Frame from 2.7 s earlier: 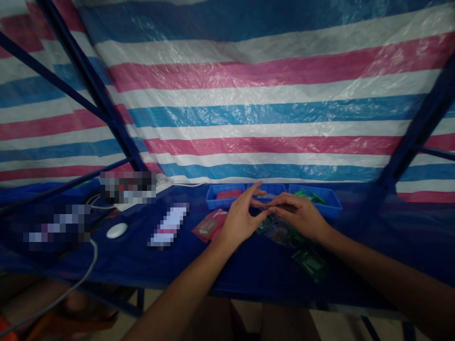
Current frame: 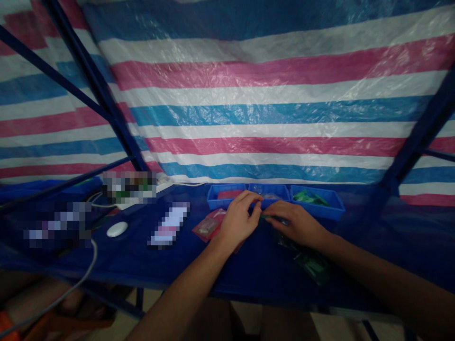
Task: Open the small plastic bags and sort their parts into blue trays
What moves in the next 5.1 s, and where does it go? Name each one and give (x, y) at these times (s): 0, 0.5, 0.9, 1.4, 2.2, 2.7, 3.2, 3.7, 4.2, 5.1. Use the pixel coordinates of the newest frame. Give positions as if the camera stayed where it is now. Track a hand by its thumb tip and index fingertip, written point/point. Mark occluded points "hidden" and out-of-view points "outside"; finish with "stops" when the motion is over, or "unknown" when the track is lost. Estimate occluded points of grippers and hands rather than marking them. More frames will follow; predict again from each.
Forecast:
small green plastic bag: (267, 219) (269, 204) (272, 204) (269, 201) (270, 201) (276, 207) (270, 200) (274, 201) (280, 184) (305, 189)
left hand: (260, 204)/(267, 202) (269, 209)/(270, 197) (278, 224)/(281, 200) (267, 206)/(270, 199) (267, 206)/(269, 200) (275, 218)/(278, 202) (270, 206)/(270, 206) (268, 207)/(272, 201) (265, 213)/(266, 213) (284, 233)/(287, 230)
right hand: (270, 221)/(260, 218) (274, 208)/(273, 201) (277, 204)/(277, 191) (276, 206)/(273, 201) (282, 196)/(278, 209) (280, 199)/(293, 215) (276, 206)/(274, 201) (282, 194)/(278, 200) (288, 189)/(283, 185) (286, 198)/(287, 199)

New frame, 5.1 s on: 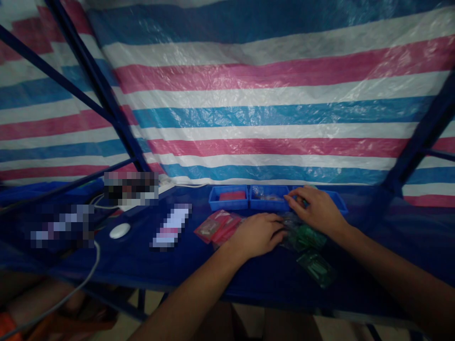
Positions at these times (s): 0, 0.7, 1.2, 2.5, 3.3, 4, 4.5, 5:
small clear plastic bag: (286, 225) (272, 205) (272, 205) (271, 208) (274, 209) (266, 201) (272, 186) hidden
left hand: (287, 235)/(289, 231) (269, 209)/(272, 209) (271, 209)/(269, 201) (270, 217)/(273, 203) (273, 212)/(276, 202) (271, 210)/(267, 193) (266, 207)/(266, 203) (272, 226)/(276, 224)
right hand: (288, 199)/(290, 201) (278, 211)/(273, 195) (277, 209)/(276, 201) (273, 215)/(270, 210) (279, 211)/(277, 208) (277, 210)/(269, 204) (285, 201)/(277, 187) (282, 206)/(276, 203)

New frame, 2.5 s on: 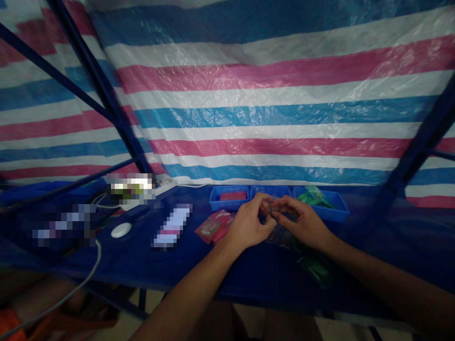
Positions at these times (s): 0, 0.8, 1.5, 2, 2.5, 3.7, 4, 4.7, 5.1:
small clear plastic bag: (272, 208) (275, 209) (266, 201) (272, 187) hidden hidden hidden hidden hidden
small clear plastic bag: hidden hidden hidden (272, 225) (273, 224) (275, 212) (275, 208) (268, 202) (266, 196)
left hand: (271, 217)/(274, 203) (273, 212)/(277, 202) (272, 211)/(267, 194) (267, 207)/(266, 203) (273, 227)/(277, 224) (274, 214)/(275, 200) (275, 213)/(278, 208) (271, 209)/(268, 194) (261, 202)/(263, 191)
right hand: (273, 215)/(271, 210) (280, 211)/(278, 208) (278, 211)/(269, 204) (285, 202)/(278, 187) (283, 206)/(277, 204) (279, 212)/(278, 210) (280, 212)/(278, 208) (279, 209)/(272, 206) (279, 212)/(268, 203)

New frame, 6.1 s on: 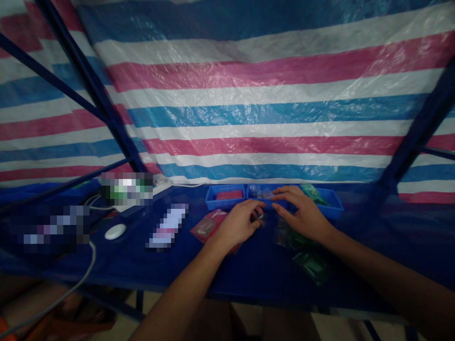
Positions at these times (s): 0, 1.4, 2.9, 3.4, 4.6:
small clear plastic bag: (259, 216) (268, 209) (267, 209) (267, 203) hidden
left hand: (263, 223)/(269, 208) (267, 217)/(269, 202) (269, 213)/(271, 197) (267, 209)/(271, 200) (259, 205)/(260, 196)
right hand: (277, 206)/(271, 201) (271, 214)/(268, 210) (271, 212)/(268, 211) (273, 210)/(268, 208) (280, 221)/(276, 213)

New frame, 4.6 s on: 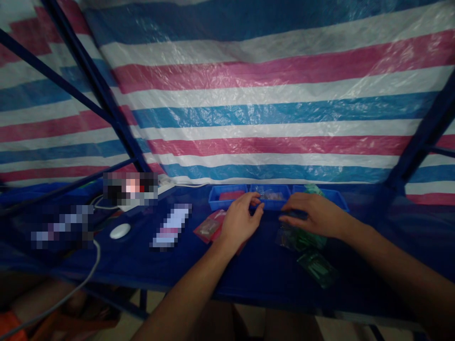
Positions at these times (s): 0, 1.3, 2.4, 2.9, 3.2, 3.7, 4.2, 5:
small clear plastic bag: (286, 232) (272, 207) (272, 206) (273, 207) (271, 207) (274, 208) (276, 207) (270, 196)
left hand: (263, 205)/(263, 196) (273, 215)/(273, 204) (272, 209)/(274, 208) (271, 209)/(271, 210) (269, 213)/(270, 215) (273, 209)/(275, 210) (274, 211)/(276, 206) (269, 203)/(266, 197)
right hand: (283, 222)/(279, 214) (277, 211)/(272, 206) (275, 211)/(275, 206) (276, 210)/(273, 208) (275, 215)/(272, 210) (275, 213)/(275, 206) (275, 212)/(273, 203) (278, 206)/(276, 202)

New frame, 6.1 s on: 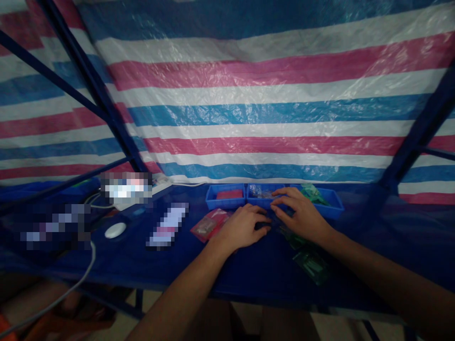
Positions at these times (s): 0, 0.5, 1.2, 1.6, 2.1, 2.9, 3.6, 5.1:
small clear plastic bag: (269, 221) (265, 215) (269, 206) (269, 208) (268, 204) (270, 205) (264, 203) hidden
small green plastic bag: hidden hidden (297, 242) (297, 242) (297, 242) (297, 242) (297, 242) (266, 212)
left hand: (270, 229)/(276, 222) (263, 217)/(272, 205) (268, 212)/(269, 202) (267, 209)/(270, 199) (268, 211)/(269, 197) (267, 205)/(273, 202) (264, 209)/(262, 186) (259, 200)/(260, 192)
right hand: (275, 208)/(271, 208) (276, 209)/(269, 202) (273, 208)/(274, 199) (273, 208)/(273, 202) (272, 212)/(270, 203) (273, 210)/(272, 200) (273, 208)/(269, 205) (258, 221)/(252, 211)

